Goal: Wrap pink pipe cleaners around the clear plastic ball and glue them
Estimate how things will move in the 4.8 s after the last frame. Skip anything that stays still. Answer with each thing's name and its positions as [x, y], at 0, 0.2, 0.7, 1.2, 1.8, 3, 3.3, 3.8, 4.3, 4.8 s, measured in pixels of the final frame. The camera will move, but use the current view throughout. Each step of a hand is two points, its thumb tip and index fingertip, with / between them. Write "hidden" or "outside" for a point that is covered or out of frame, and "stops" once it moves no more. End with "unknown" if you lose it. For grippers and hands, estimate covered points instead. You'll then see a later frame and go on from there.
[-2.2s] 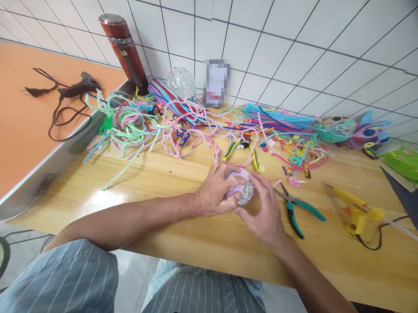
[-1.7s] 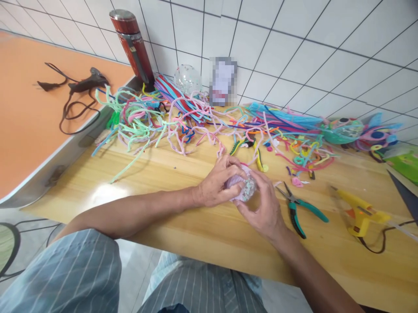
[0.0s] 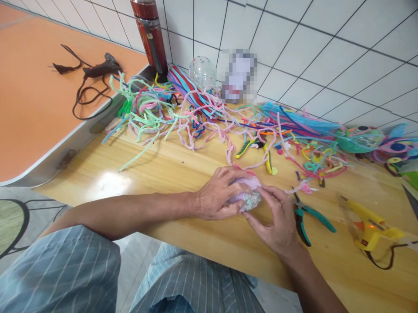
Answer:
left hand: [241, 204]/[251, 192] [242, 204]/[253, 191] [241, 205]/[254, 193] [242, 202]/[250, 193] [238, 196]/[247, 193] [240, 203]/[254, 189] [240, 204]/[252, 189] [242, 195]/[250, 174] [243, 194]/[246, 174] [244, 200]/[247, 177]
right hand: [246, 207]/[258, 186] [245, 207]/[257, 185] [245, 206]/[257, 183] [244, 206]/[257, 183] [240, 206]/[254, 187] [237, 208]/[255, 183] [243, 203]/[254, 183] [243, 203]/[247, 188] [247, 206]/[257, 187] [245, 205]/[254, 189]

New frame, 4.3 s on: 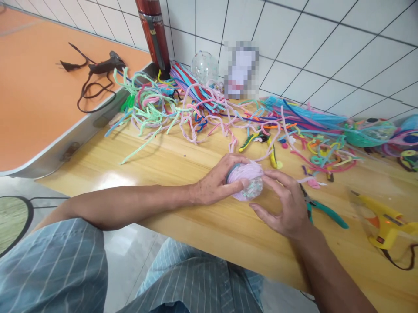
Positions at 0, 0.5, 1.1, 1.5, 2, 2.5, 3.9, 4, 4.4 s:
left hand: [247, 184]/[251, 165] [248, 190]/[252, 167] [248, 192]/[253, 166] [248, 192]/[254, 167] [249, 193]/[255, 167] [249, 194]/[255, 167] [249, 197]/[254, 171] [249, 197]/[255, 172] [249, 197]/[259, 174]
right hand: [252, 199]/[262, 176] [250, 198]/[259, 178] [249, 197]/[257, 181] [247, 198]/[257, 177] [245, 199]/[252, 180] [247, 199]/[257, 176] [254, 203]/[257, 184] stops

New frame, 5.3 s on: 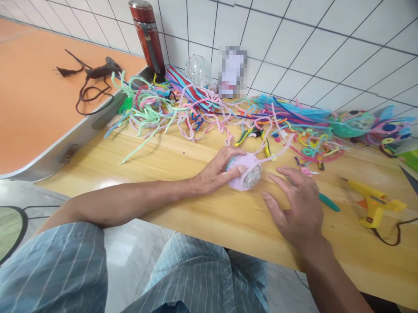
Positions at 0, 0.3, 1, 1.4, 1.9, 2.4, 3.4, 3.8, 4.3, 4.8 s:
clear plastic ball wrapped with pink pipe cleaner: [244, 172] [244, 172] [241, 167] [240, 167] [246, 165] [250, 164] [253, 167] stops
yellow hot glue gun: [373, 197] [373, 197] [373, 197] [371, 198] [328, 178] [310, 167] [295, 170] [293, 169] [291, 169] [286, 176]
left hand: [244, 170]/[248, 156] [243, 172]/[246, 155] [240, 172]/[244, 154] [240, 171]/[244, 153] [244, 174]/[245, 148] [244, 173]/[252, 155] [246, 175]/[252, 165] [247, 177]/[252, 166] stops
right hand: [263, 191]/[266, 173] [268, 188]/[267, 177] [337, 203]/[349, 203] [353, 199]/[360, 207] [306, 185]/[306, 184] [293, 181]/[292, 181] [288, 185]/[283, 180] [290, 186]/[287, 178] [290, 187]/[286, 181] [291, 192]/[287, 186]

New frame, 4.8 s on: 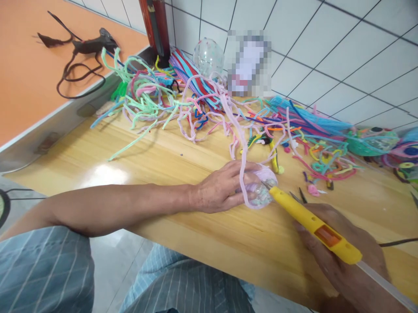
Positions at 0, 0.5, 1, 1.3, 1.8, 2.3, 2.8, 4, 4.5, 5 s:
yellow hot glue gun: [313, 225] [314, 227] [311, 223] [309, 223] [307, 222] [305, 223] [304, 223] [306, 220] stops

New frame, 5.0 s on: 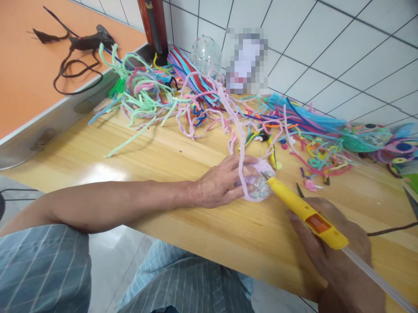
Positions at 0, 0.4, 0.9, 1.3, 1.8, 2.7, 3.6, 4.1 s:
yellow hot glue gun: [304, 213] [309, 214] [306, 215] [308, 216] [305, 217] [308, 219] [330, 212] [321, 206]
right hand: [292, 212]/[293, 208] [295, 213]/[296, 211] [296, 216]/[295, 211] [299, 215]/[296, 214] [295, 215]/[294, 209] [297, 217]/[293, 209] [303, 208]/[296, 209] [308, 208]/[305, 196]

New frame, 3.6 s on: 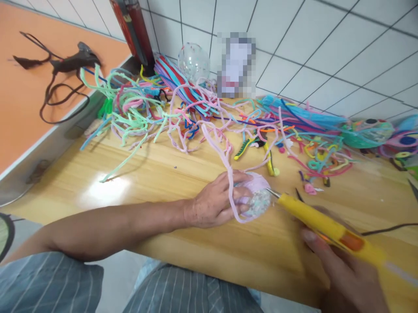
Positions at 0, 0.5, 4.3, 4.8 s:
clear plastic ball wrapped with pink pipe cleaner: [252, 195] [255, 201] [265, 201] [264, 201]
yellow hot glue gun: [328, 230] [319, 219] [298, 223] [299, 224]
left hand: [246, 211]/[250, 198] [248, 207]/[254, 193] [258, 210]/[267, 200] [258, 210]/[268, 200]
right hand: [301, 225]/[295, 224] [307, 222]/[303, 208] [292, 223]/[293, 226] [295, 223]/[293, 228]

